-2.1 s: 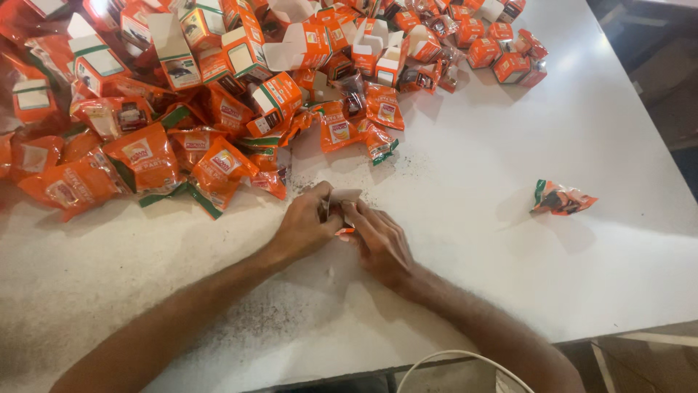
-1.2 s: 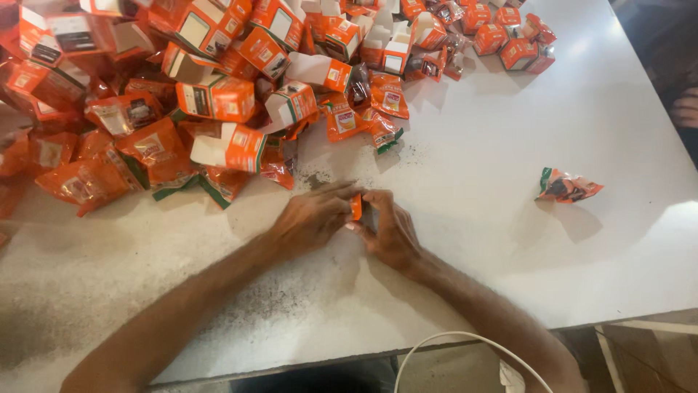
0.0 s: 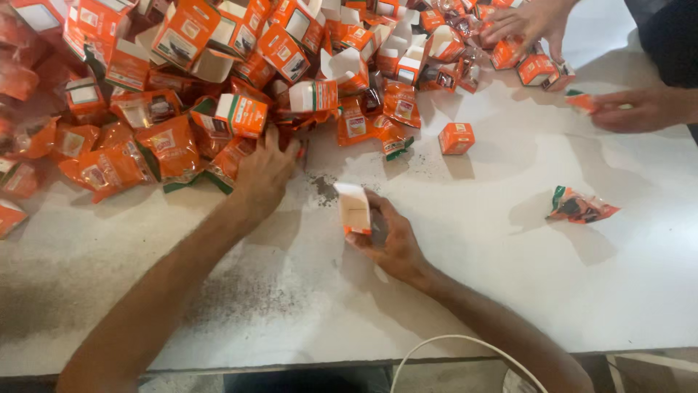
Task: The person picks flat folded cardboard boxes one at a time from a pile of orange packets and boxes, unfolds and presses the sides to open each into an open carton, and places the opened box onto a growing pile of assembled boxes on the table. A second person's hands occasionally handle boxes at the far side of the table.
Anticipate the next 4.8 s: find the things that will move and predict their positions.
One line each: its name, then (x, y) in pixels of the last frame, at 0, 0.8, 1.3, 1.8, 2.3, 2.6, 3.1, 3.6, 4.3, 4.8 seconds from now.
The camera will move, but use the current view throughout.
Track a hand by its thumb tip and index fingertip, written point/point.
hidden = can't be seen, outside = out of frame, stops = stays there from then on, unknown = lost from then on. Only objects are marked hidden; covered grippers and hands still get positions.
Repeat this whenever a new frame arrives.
small orange carton: (356, 213) (373, 227) (352, 219) (343, 218) (343, 221) (353, 224) (348, 218) (501, 213) stops
small orange carton: hidden hidden hidden hidden hidden hidden hidden (320, 248) (384, 217) (378, 246)
orange plastic packet: (294, 150) (365, 222) (348, 226) hidden hidden hidden hidden hidden hidden hidden
orange plastic packet: hidden hidden hidden hidden hidden hidden hidden hidden (362, 185) (356, 233)
left hand: (283, 171)/(294, 142) (341, 241)/(359, 221) (346, 221)/(345, 204) (338, 212)/(341, 205) (344, 216)/(349, 206) (339, 241)/(342, 224) (317, 239)/(330, 217) (327, 240)/(327, 222) (355, 196)/(367, 164) (337, 236)/(345, 224)
right hand: (352, 237)/(361, 196) (354, 246)/(368, 211) (341, 245)/(357, 211) (345, 247)/(350, 213) (344, 244)/(352, 217) (344, 242)/(368, 215) (360, 236)/(360, 220) (340, 253)/(335, 233) (370, 230)/(390, 202) (356, 253)/(366, 223)

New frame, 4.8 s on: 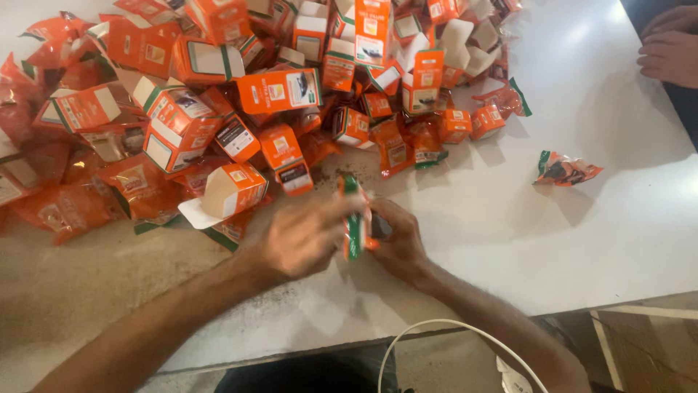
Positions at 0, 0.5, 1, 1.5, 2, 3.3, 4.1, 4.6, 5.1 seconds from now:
small orange carton: (486, 120) (486, 120) (486, 120) (486, 120) (486, 120) hidden (476, 228) (632, 221) (632, 221)
small orange carton: (373, 227) (355, 222) (343, 219) (346, 225) (345, 231) (548, 235) (548, 235) (485, 205) (426, 177)
small orange carton: hidden hidden hidden hidden hidden hidden (395, 266) (439, 231) (328, 185)
orange plastic packet: hidden (458, 210) (458, 210) (458, 210) (458, 210) (458, 210) (458, 210) (458, 210) (422, 213)
left hand: (334, 221)/(341, 209) (345, 222)/(344, 210) (339, 220)/(340, 206) (336, 226)/(347, 210) (334, 253)/(340, 237) (317, 175)/(322, 150) (409, 290)/(409, 237) (443, 256)/(457, 223) (338, 214)/(332, 155)
right hand: (352, 237)/(360, 205) (345, 247)/(353, 202) (352, 245)/(344, 212) (349, 244)/(358, 216) (345, 248)/(358, 214) (338, 177)/(355, 135) (474, 231)/(502, 214) (504, 223)/(526, 187) (359, 160)/(374, 122)

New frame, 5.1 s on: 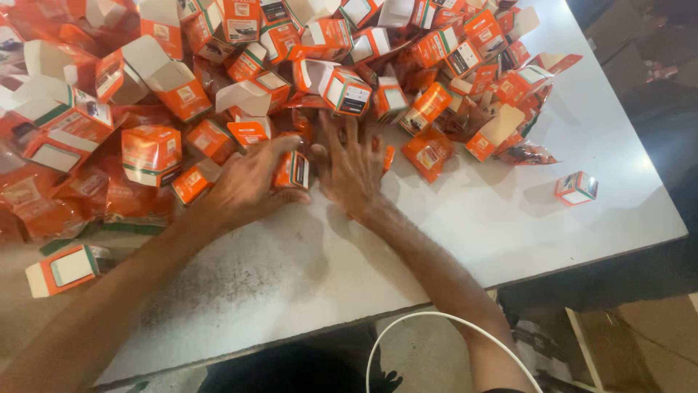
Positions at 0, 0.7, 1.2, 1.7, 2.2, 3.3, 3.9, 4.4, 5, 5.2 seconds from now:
small orange carton: (386, 158) (376, 173) (376, 173) (376, 173) (376, 173) (376, 173) (376, 173) (512, 192) (546, 192) (546, 192)
small orange carton: (291, 171) (363, 237) (341, 236) (327, 234) (314, 232) (325, 236) (376, 213) (502, 216) stops
small orange carton: hidden (389, 123) (389, 123) (389, 123) (389, 123) (389, 123) (389, 123) (427, 148) (362, 222) (355, 223)
orange plastic packet: (382, 189) (341, 197) (299, 207) (326, 240) hidden hidden hidden hidden hidden hidden
orange plastic packet: hidden hidden (346, 143) (346, 143) (346, 143) (346, 143) (346, 143) (346, 143) (343, 173) (320, 182)
left hand: (304, 199)/(293, 141) (323, 213)/(352, 197) (299, 225)/(291, 210) (321, 256)/(324, 235) (314, 236)/(321, 227) (317, 262)/(322, 243) (314, 245)/(319, 218) (409, 182)/(420, 164) (338, 189)/(345, 172) (321, 201)/(320, 176)
right hand: (320, 145)/(332, 107) (358, 269)/(362, 224) (339, 262)/(346, 229) (325, 264)/(329, 228) (329, 264)/(330, 228) (334, 262)/(346, 236) (361, 230)/(379, 180) (414, 211)/(450, 173) (360, 246)/(372, 220) (350, 249)/(367, 220)

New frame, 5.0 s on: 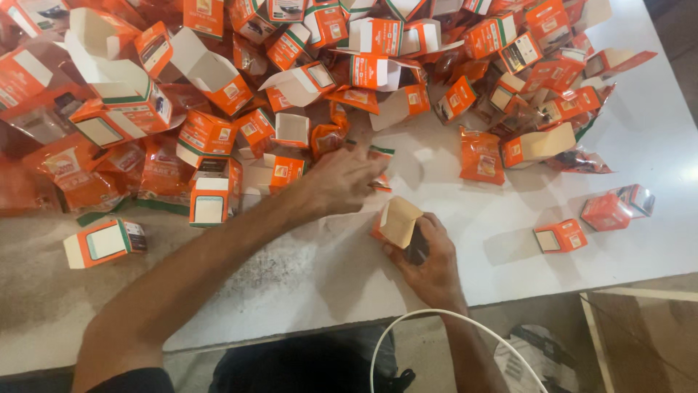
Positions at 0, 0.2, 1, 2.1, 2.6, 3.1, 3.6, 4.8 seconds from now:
small orange carton: (398, 226) (390, 227) (371, 227) (364, 228) (371, 235) (487, 194) stops
small orange carton: (280, 175) (280, 175) (280, 175) (280, 175) (280, 175) (249, 190) (380, 226) (375, 227)
orange plastic packet: (377, 169) (356, 179) (366, 230) hidden hidden hidden hidden hidden
orange plastic packet: (328, 138) (328, 138) (328, 138) (328, 138) (328, 138) (328, 138) (337, 119) (366, 220)
left hand: (368, 184)/(377, 167) (352, 197)/(354, 171) (371, 240)/(367, 228) (360, 230)/(367, 215) (356, 251)/(364, 237) (300, 218)/(315, 186) (340, 130)/(343, 102) (366, 228)/(366, 199)
right hand: (388, 247)/(403, 221) (378, 249)/(398, 221) (363, 254)/(375, 222) (366, 254)/(369, 233) (365, 248)/(380, 232) (372, 246)/(406, 202) (369, 243)/(389, 207) (362, 251)/(388, 212)

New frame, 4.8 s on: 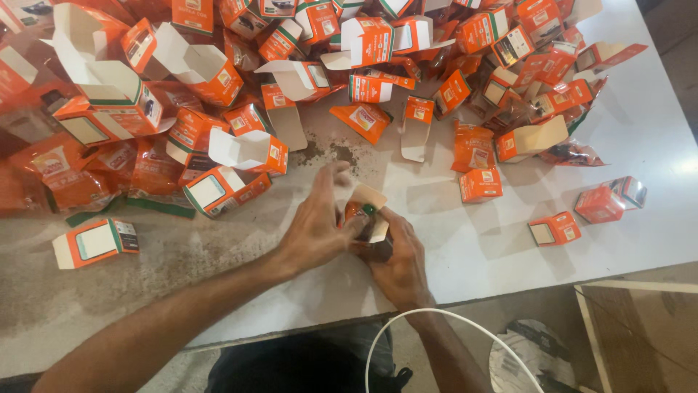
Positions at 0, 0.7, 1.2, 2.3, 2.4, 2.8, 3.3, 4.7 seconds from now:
small orange carton: (369, 222) (355, 220) (360, 230) (371, 220) (419, 198) (458, 173) stops
small orange carton: (224, 190) (224, 190) (224, 190) (224, 190) (224, 190) (385, 213) (373, 230) (353, 225)
orange plastic packet: (359, 215) (351, 228) hidden hidden hidden hidden hidden hidden
orange plastic packet: (362, 120) (362, 120) (362, 120) (362, 120) (362, 120) (362, 120) (374, 131) (348, 225)
left hand: (360, 224)/(359, 195) (346, 220)/(358, 213) (352, 248)/(363, 224) (313, 245)/(340, 223) (261, 222)/(273, 191) (348, 266)/(371, 228) (365, 160)/(368, 136) (356, 217)/(351, 215)
right hand: (356, 247)/(382, 207) (372, 243)/(371, 207) (365, 244)/(383, 225) (378, 235)/(381, 224) (397, 229)/(409, 210) (381, 231)/(378, 205) (359, 250)/(377, 213) (361, 255)/(365, 217)

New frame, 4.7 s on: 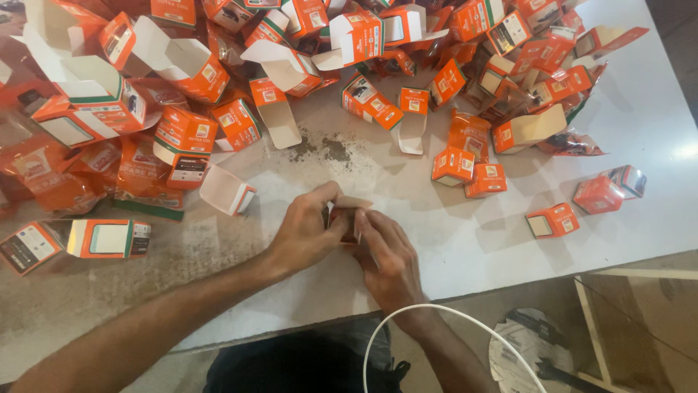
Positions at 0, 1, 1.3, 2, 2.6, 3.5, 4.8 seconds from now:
small orange carton: (485, 180) (485, 180) (485, 180) (541, 199) stops
small orange carton: (453, 166) (453, 166) (453, 166) (535, 166) (540, 160) stops
small orange carton: (347, 222) (356, 226) (353, 229) (497, 180) (507, 176) stops
small orange carton: (412, 114) (412, 114) (412, 114) (417, 119) (442, 201) (377, 230) (353, 218)
orange plastic packet: (469, 134) (469, 134) (469, 134) (469, 134) (477, 141) (366, 227) (353, 218)
left hand: (351, 213)/(346, 211) (349, 241)/(348, 226) (342, 256)/(336, 241) (419, 140)/(433, 98) (476, 150)/(495, 115) (354, 244)/(367, 209) (351, 210)/(353, 202)
right hand: (356, 251)/(359, 212) (354, 243)/(370, 226) (357, 247)/(368, 219) (440, 197)/(480, 158) (424, 217)/(459, 194) (364, 235)/(370, 206) (355, 239)/(374, 207)

